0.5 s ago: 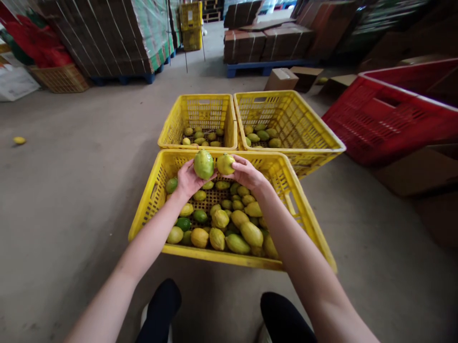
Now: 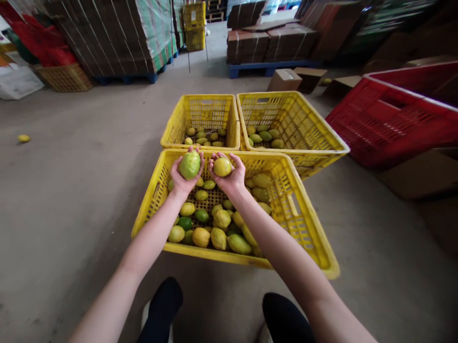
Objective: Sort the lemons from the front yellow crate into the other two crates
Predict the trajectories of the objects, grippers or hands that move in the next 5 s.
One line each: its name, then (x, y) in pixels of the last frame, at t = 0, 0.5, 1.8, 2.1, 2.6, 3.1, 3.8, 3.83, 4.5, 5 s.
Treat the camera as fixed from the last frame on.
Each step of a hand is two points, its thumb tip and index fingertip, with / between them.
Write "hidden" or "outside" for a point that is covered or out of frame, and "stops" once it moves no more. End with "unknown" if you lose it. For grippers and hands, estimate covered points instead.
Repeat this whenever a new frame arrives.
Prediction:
large green lemon: (190, 165) (195, 167) hidden (216, 168) (258, 146) (267, 151) (289, 96) (285, 99) hidden hidden
small yellow lemon: (223, 167) hidden (192, 169) (195, 165) (221, 211) (220, 119) hidden hidden hidden hidden
left hand: (184, 155)/(192, 147) (190, 154)/(197, 147) (188, 157)/(192, 152) (186, 161)/(195, 153) (225, 208)/(230, 207) (212, 138)/(217, 145) (215, 204)/(205, 201) (215, 205)/(204, 201) (208, 199)/(200, 198) (209, 198)/(202, 199)

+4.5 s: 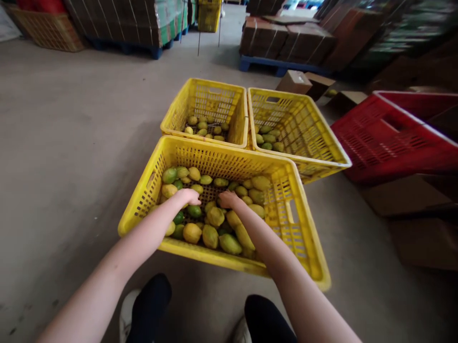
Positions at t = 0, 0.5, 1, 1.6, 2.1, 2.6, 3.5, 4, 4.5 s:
pale green lemon: hidden hidden (248, 176) (264, 154) (250, 167) (248, 171) (241, 178) (245, 173) (252, 169)
bumpy yellow lemon: (215, 216) (215, 216) (218, 215) (225, 148) (228, 166) (225, 167) (219, 174) (221, 171) (230, 182)
left hand: (204, 194)/(196, 192) (205, 193)/(198, 194) (223, 227)/(219, 205) (231, 167)/(222, 138) (230, 181)/(224, 149) (230, 182)/(222, 151) (219, 159)/(219, 177) (216, 160)/(228, 175) (230, 179)/(233, 179)
right hand: (212, 199)/(217, 196) (217, 197)/(216, 190) (252, 179)/(251, 172) (266, 155)/(259, 153) (251, 172)/(250, 163) (250, 173)/(248, 167) (248, 174)/(242, 177) (244, 177)/(246, 167) (252, 173)/(253, 164)

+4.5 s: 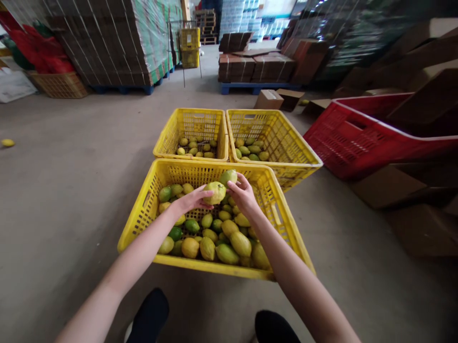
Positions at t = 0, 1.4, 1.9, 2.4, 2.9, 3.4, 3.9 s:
pale green lemon: (229, 179) (224, 161) (232, 160) (226, 172) stops
bumpy yellow lemon: (214, 192) (200, 164) (209, 169) (203, 169) (201, 171) (197, 166) hidden
left hand: (214, 190)/(218, 190) (194, 151)/(199, 159) (206, 160)/(210, 166) (210, 165)/(203, 169) (198, 165)/(198, 171) (206, 168)/(191, 159) unknown
right hand: (228, 182)/(231, 175) (230, 154)/(227, 157) (234, 155)/(233, 161) (233, 165)/(229, 171) (224, 165)/(222, 169) (223, 167)/(230, 167) (221, 167)/(231, 166)

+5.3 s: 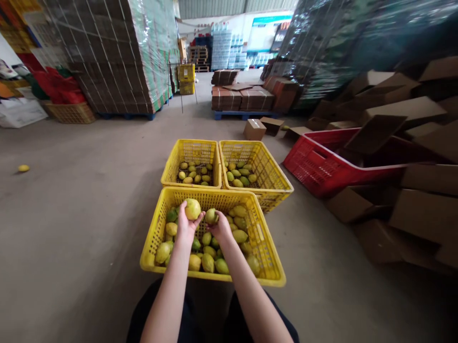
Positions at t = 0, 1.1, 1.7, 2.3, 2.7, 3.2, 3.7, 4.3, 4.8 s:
bumpy yellow lemon: (192, 209) (252, 170) hidden hidden hidden hidden hidden hidden hidden
wrinkled yellow lemon: (208, 263) (208, 263) (208, 263) (207, 262) (216, 220) (238, 212) (234, 213) (236, 206) (229, 207)
green-striped yellow lemon: hidden hidden hidden (186, 238) (186, 238) (186, 238) (187, 239) (203, 183) (200, 199)
left hand: (186, 202)/(192, 203) (246, 157)/(246, 163) (198, 223)/(198, 225) (206, 229)/(207, 234) (217, 226)/(216, 213) (212, 216)/(208, 215) (205, 223)/(198, 229) (193, 181)/(196, 183) (187, 189)/(198, 188)
right hand: (214, 205)/(212, 209) (284, 209)/(280, 205) (278, 212)/(274, 209) (279, 210)/(274, 208) (268, 209)/(262, 206) (247, 207)/(235, 204) (242, 208)/(235, 207) (243, 199)/(236, 199) (232, 203)/(228, 201)

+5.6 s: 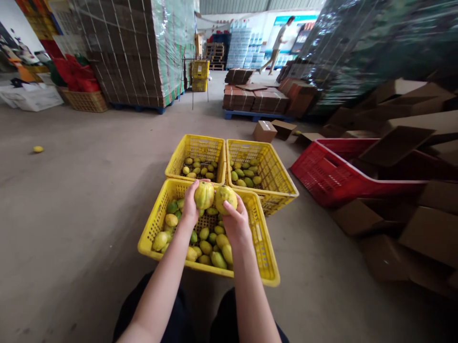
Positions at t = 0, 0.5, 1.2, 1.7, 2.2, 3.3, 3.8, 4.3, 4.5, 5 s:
green-striped yellow lemon: (205, 195) (205, 193) (202, 198) (205, 198) (201, 193) (200, 190) (195, 190) (195, 190) (193, 191) (197, 190)
left hand: (198, 180)/(207, 182) (195, 176)/(208, 176) (196, 180)/(206, 182) (198, 179)/(208, 183) (195, 182)/(203, 183) (194, 185)/(203, 180) (188, 182)/(201, 180) (188, 184)/(195, 175) (184, 184)/(192, 175) (188, 186)/(195, 176)
right hand: (223, 201)/(228, 190) (228, 197)/(229, 193) (231, 196)/(232, 192) (218, 208)/(234, 192) (231, 193)/(232, 194) (241, 193)/(230, 193) (235, 193)/(231, 193) (237, 194)/(231, 190) (240, 194)/(232, 190) (242, 197)/(234, 190)

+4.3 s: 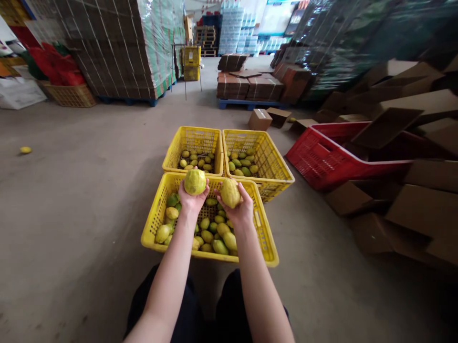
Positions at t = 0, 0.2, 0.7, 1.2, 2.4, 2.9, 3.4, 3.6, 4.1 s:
wrinkled yellow lemon: (230, 192) (233, 194) (233, 192) hidden (236, 194) (205, 211) hidden hidden hidden
green-striped yellow lemon: (195, 182) (193, 183) (197, 182) (203, 182) (203, 192) (190, 191) (189, 191) (199, 198) (243, 197)
left hand: (187, 177)/(193, 167) (184, 177)/(190, 168) (187, 179)/(193, 168) (194, 179)/(196, 171) (195, 177)/(206, 170) (182, 189)/(186, 181) (182, 188)/(186, 181) (193, 194)/(198, 190) (236, 183)/(239, 182)

